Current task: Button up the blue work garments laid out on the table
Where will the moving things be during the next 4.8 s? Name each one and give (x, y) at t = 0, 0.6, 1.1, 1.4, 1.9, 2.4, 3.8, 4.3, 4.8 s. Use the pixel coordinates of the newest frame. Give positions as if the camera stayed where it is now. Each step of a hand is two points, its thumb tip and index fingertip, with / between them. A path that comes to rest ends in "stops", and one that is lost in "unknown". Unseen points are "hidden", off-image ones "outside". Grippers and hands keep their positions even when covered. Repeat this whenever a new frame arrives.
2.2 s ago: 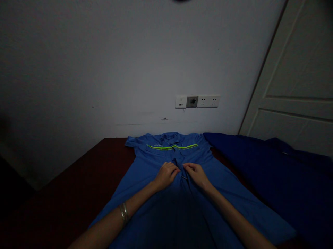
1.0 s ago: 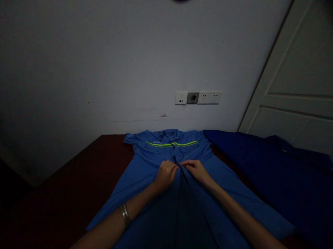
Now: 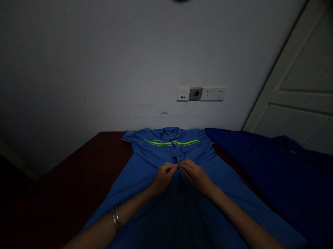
left hand: (177, 166)/(179, 171) (175, 167)/(178, 172) (176, 167)/(177, 159) (179, 170)/(182, 167) (178, 169)/(180, 168) (179, 171)/(181, 170) (180, 168)/(182, 169) (181, 166)/(182, 166) (180, 165)/(181, 164)

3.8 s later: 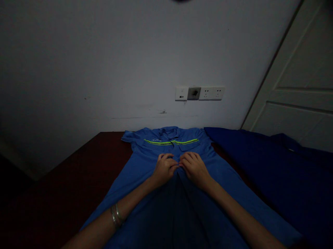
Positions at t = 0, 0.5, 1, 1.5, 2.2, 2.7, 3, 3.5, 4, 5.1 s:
light blue work shirt with neon stripe: (174, 178) (174, 178) (173, 178) (174, 178) (174, 179) (176, 183) stops
left hand: (178, 166)/(181, 167) (179, 164)/(181, 164) (179, 164)/(179, 163) (179, 164)/(180, 163) (179, 166)/(180, 163) (167, 190)/(173, 192) (168, 196)/(171, 193) (169, 188)/(173, 189) (172, 175)/(175, 175) (176, 167)/(179, 166)
right hand: (181, 164)/(180, 164) (182, 162)/(180, 163) (181, 162)/(180, 164) (181, 163)/(179, 160) (181, 165)/(179, 161) (187, 162)/(183, 161) (185, 164)/(182, 164) (182, 166)/(179, 166) (177, 179)/(177, 177) (194, 196)/(192, 194)

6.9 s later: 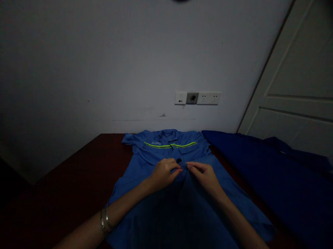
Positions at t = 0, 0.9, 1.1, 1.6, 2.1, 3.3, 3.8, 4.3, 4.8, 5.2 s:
right hand: (187, 165)/(184, 164) (187, 170)/(182, 167) (186, 172)/(182, 168) (187, 168)/(182, 169) (184, 169)/(180, 169) (185, 170)/(183, 172) (185, 170)/(182, 171) (185, 169)/(183, 171) (183, 172)/(180, 170) (186, 171)/(183, 172)

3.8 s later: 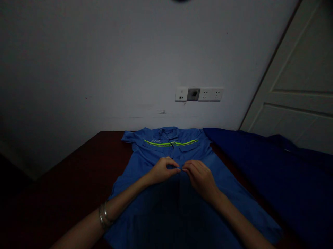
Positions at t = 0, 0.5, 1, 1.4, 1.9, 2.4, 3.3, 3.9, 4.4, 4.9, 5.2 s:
light blue work shirt with neon stripe: (176, 176) (176, 177) (177, 176) (177, 176) (177, 176) (177, 177) (177, 178) (177, 179) (176, 179) (176, 182) (175, 186)
left hand: (180, 171)/(181, 170) (180, 170)/(182, 170) (179, 172)/(181, 172) (182, 172)/(182, 172) (181, 171)/(182, 171) (180, 169)/(181, 168) (176, 163)/(178, 159) (169, 192)/(171, 185) (167, 201)/(163, 194) (163, 182)/(164, 183) (164, 178)/(166, 178)
right hand: (186, 169)/(183, 171) (186, 168)/(183, 170) (183, 171)/(181, 169) (186, 170)/(184, 171) (188, 171)/(184, 174) (187, 172)/(184, 174) (182, 170)/(182, 167) (184, 167)/(182, 165) (185, 168)/(182, 165) (185, 173)/(179, 167) (180, 197)/(175, 183)

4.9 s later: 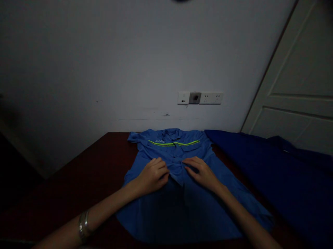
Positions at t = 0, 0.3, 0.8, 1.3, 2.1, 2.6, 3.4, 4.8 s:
left hand: (167, 174)/(168, 175) (168, 169)/(170, 169) (174, 180)/(174, 184) (185, 185)/(186, 175) (173, 165)/(173, 163) (174, 170)/(176, 168) (187, 183)/(187, 185) (187, 183)/(185, 185)
right hand: (187, 168)/(181, 163) (182, 185)/(178, 173) (192, 184)/(185, 180) (194, 181)/(185, 180) (194, 219)/(189, 213) (196, 209)/(186, 207) (199, 172)/(196, 171) (194, 176)/(190, 173)

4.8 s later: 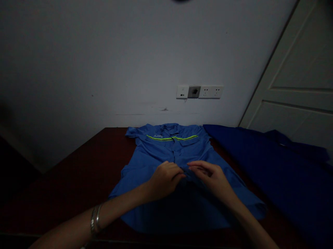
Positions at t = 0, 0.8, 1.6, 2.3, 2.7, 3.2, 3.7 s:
left hand: (184, 176)/(182, 178) (181, 172)/(184, 178) (183, 170)/(174, 178) (186, 174)/(189, 172) stops
right hand: (192, 169)/(187, 166) (189, 174)/(183, 171) (189, 171)/(186, 169) (189, 171)/(189, 169) (191, 172)/(192, 172) (193, 170)/(196, 174) (194, 178)/(189, 183)

